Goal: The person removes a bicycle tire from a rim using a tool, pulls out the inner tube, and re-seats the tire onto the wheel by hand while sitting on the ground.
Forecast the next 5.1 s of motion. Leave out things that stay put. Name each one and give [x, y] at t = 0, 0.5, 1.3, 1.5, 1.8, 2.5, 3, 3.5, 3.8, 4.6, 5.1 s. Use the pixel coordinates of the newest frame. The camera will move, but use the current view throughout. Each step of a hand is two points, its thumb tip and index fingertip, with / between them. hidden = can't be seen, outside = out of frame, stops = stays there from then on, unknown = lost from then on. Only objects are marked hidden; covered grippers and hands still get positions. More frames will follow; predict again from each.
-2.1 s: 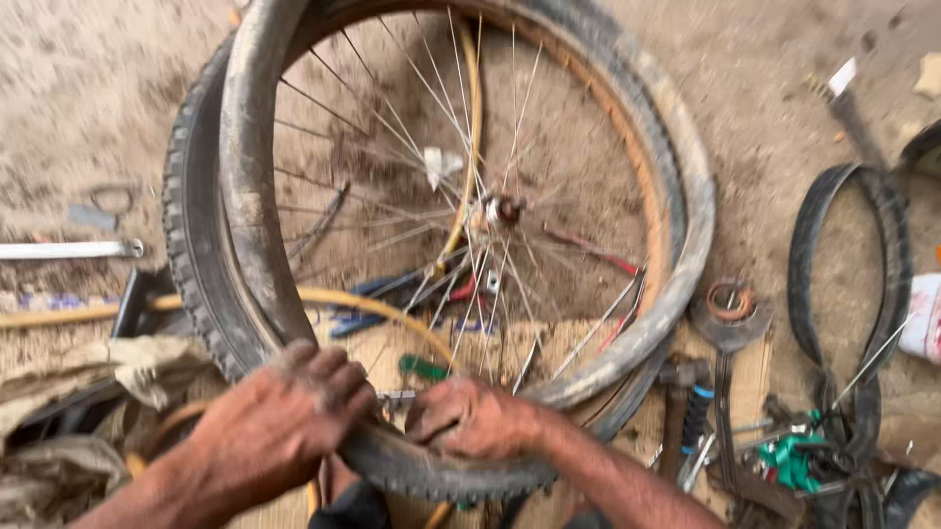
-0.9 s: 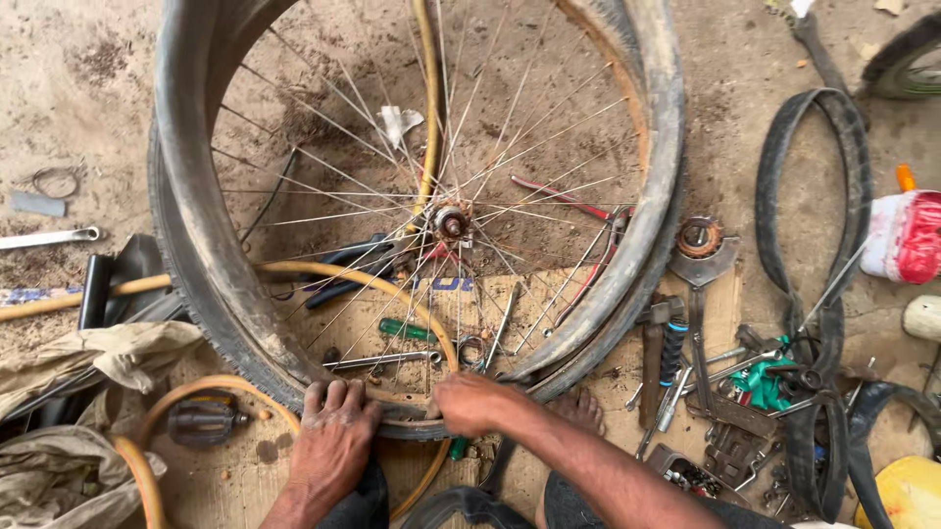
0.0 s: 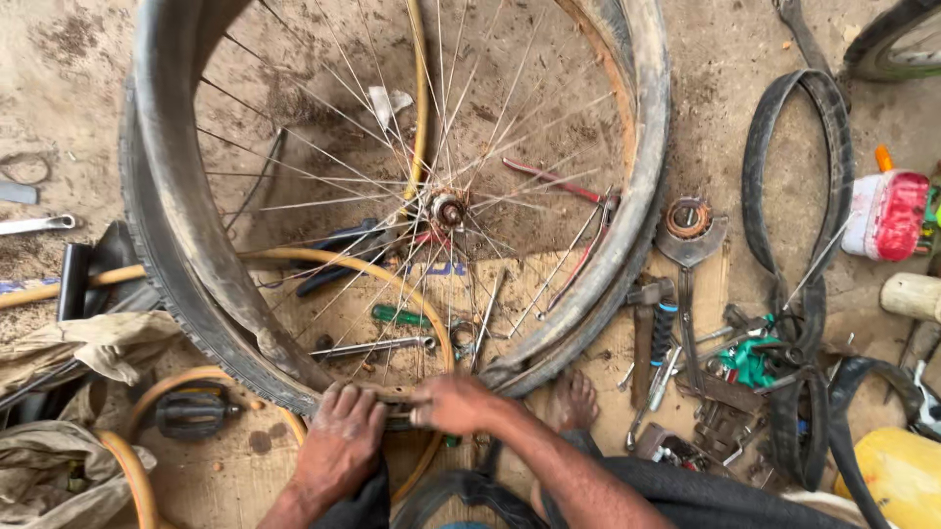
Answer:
left hand: [368, 426]/[373, 402] [374, 431]/[373, 408] [381, 426]/[381, 414] [382, 426]/[378, 415] [383, 420]/[380, 414] [386, 426]/[385, 411] [384, 429]/[385, 411] [386, 419]/[385, 400] [381, 416]/[384, 380] [383, 424]/[385, 409] [391, 418]/[391, 410]
right hand: [414, 419]/[407, 396] [399, 398]/[412, 400] [401, 398]/[422, 387] [398, 399]/[427, 385] [413, 416]/[428, 411] [431, 437]/[410, 416] [437, 434]/[416, 414] [433, 434]/[417, 415] [422, 431]/[418, 415] [514, 422]/[523, 412] [469, 420]/[453, 410]

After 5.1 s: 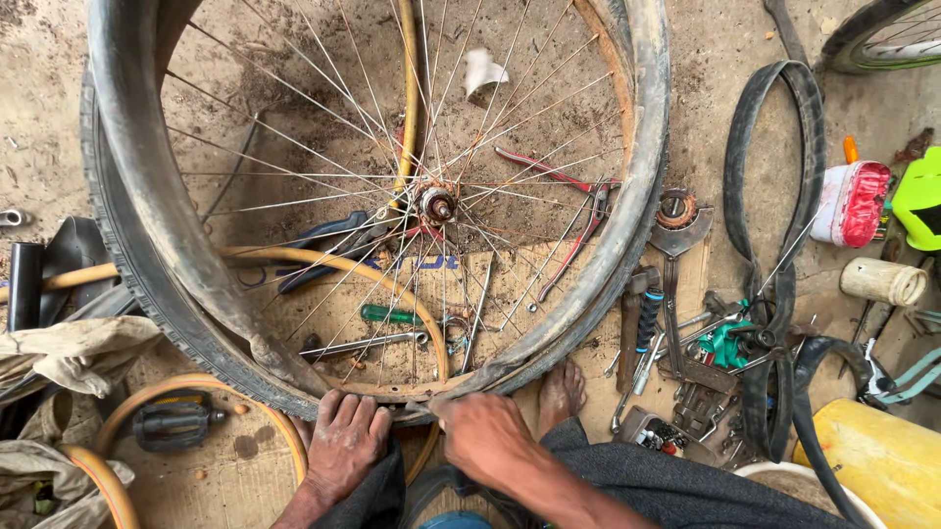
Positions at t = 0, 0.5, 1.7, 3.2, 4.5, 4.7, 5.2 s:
bicycle wheel with tire and inner tube: [421, 194] [423, 195] [419, 193] [429, 190] [421, 184] [405, 182] [417, 190]
small silver wrench: hidden [411, 422] [378, 433] [362, 386] [457, 441] [471, 446] [471, 446]
left hand: [380, 426]/[380, 418] [381, 435]/[389, 409] [375, 429]/[376, 409] [372, 419]/[377, 392] [366, 430]/[376, 396] [371, 427]/[377, 398] [369, 434]/[386, 395]
right hand: [461, 425]/[444, 414] [451, 440]/[437, 415] [418, 434]/[405, 416] [423, 409]/[426, 401] [486, 440]/[480, 426] [577, 384]/[570, 370] [597, 326]/[603, 329]

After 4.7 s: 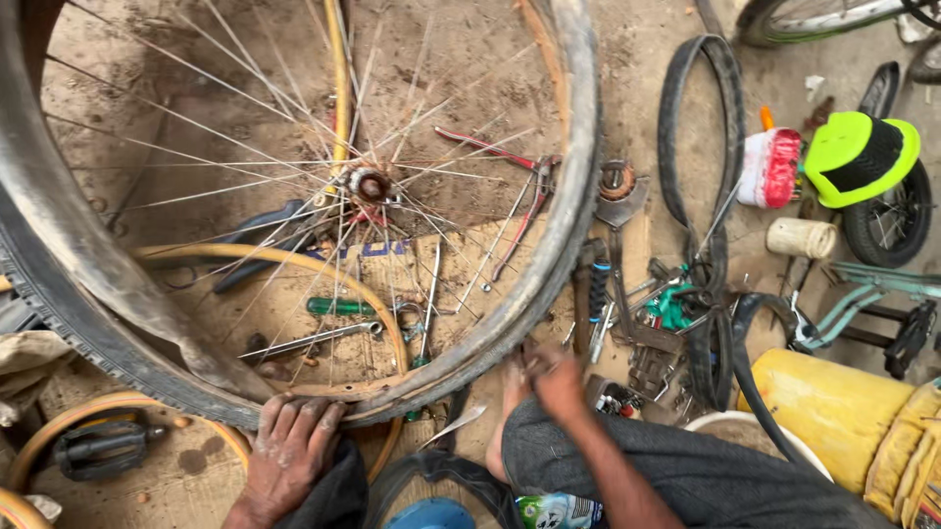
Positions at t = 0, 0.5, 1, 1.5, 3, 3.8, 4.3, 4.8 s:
bicycle wheel with tire and inner tube: [353, 179] [367, 187] stops
left hand: [332, 434]/[337, 403] [330, 442]/[347, 400] [334, 438]/[327, 407] [332, 437]/[327, 406] [330, 433]/[331, 413] [332, 436]/[329, 429] [335, 433]/[333, 425] [343, 436]/[336, 417]
right hand: [538, 373]/[531, 360] [555, 315]/[560, 318] [388, 381]/[379, 366] [341, 395]/[336, 385] [344, 404]/[342, 395] [353, 394]/[345, 386] [365, 394]/[353, 379] [396, 417]/[360, 394]

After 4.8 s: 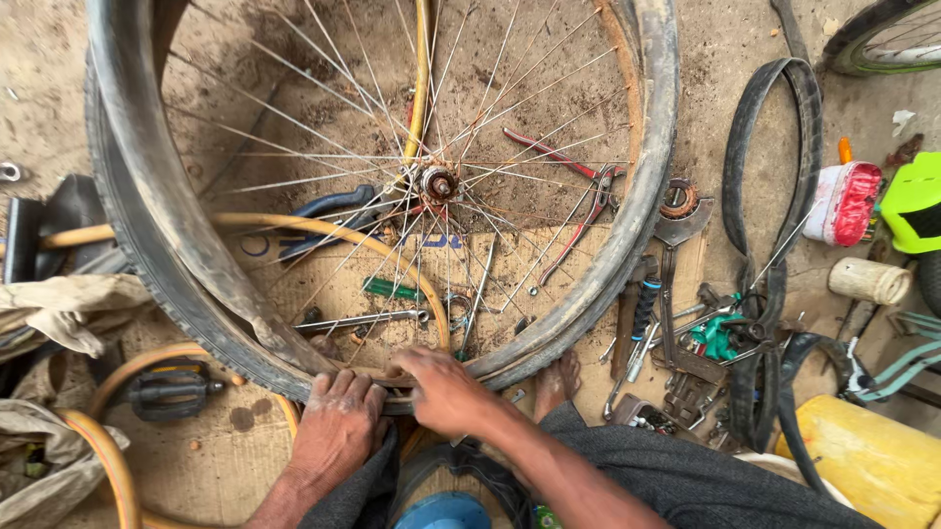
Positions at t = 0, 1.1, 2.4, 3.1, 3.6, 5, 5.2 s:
left hand: [382, 414]/[377, 395] [380, 413]/[375, 406] [366, 419]/[375, 393] [372, 413]/[374, 385] [364, 409]/[361, 383] [365, 394]/[362, 382] [361, 397]/[357, 380]
right hand: [431, 402]/[399, 376] [415, 417]/[416, 401] [286, 381]/[320, 373] [363, 352]/[355, 342] [388, 372]/[388, 375] [392, 385]/[379, 346] [384, 406]/[376, 340]

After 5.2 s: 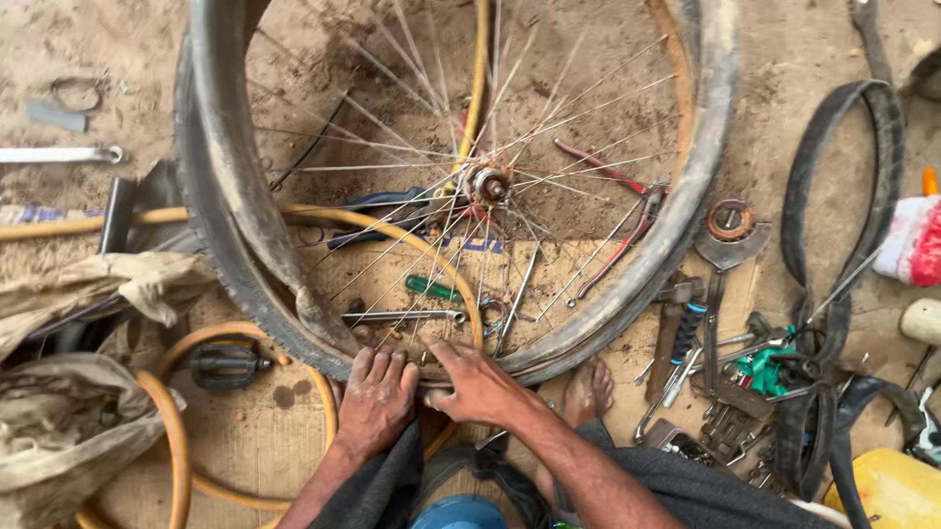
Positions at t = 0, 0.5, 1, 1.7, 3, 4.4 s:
bicycle wheel with tire and inner tube: [479, 179] [472, 168] [472, 153] [483, 116] [479, 153] [474, 149]
left hand: [410, 386]/[408, 370] [410, 384]/[408, 372] [421, 409]/[414, 372] [449, 385]/[440, 332] [447, 393]/[442, 355] [451, 386]/[447, 348]
right hand: [432, 398]/[428, 333] [440, 392]/[430, 337] [554, 359]/[565, 334] [547, 221]/[556, 207] [469, 329]/[469, 319] [670, 331]/[668, 327]

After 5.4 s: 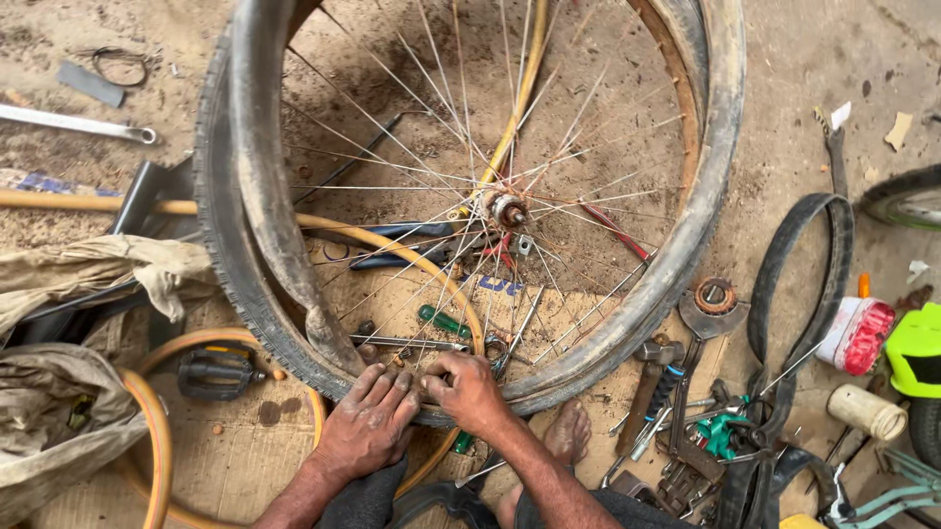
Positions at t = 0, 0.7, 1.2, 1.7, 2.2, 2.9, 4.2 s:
bicycle wheel with tire and inner tube: [494, 206] [493, 207] [495, 204] [500, 203] [498, 206] [493, 208] [477, 196]

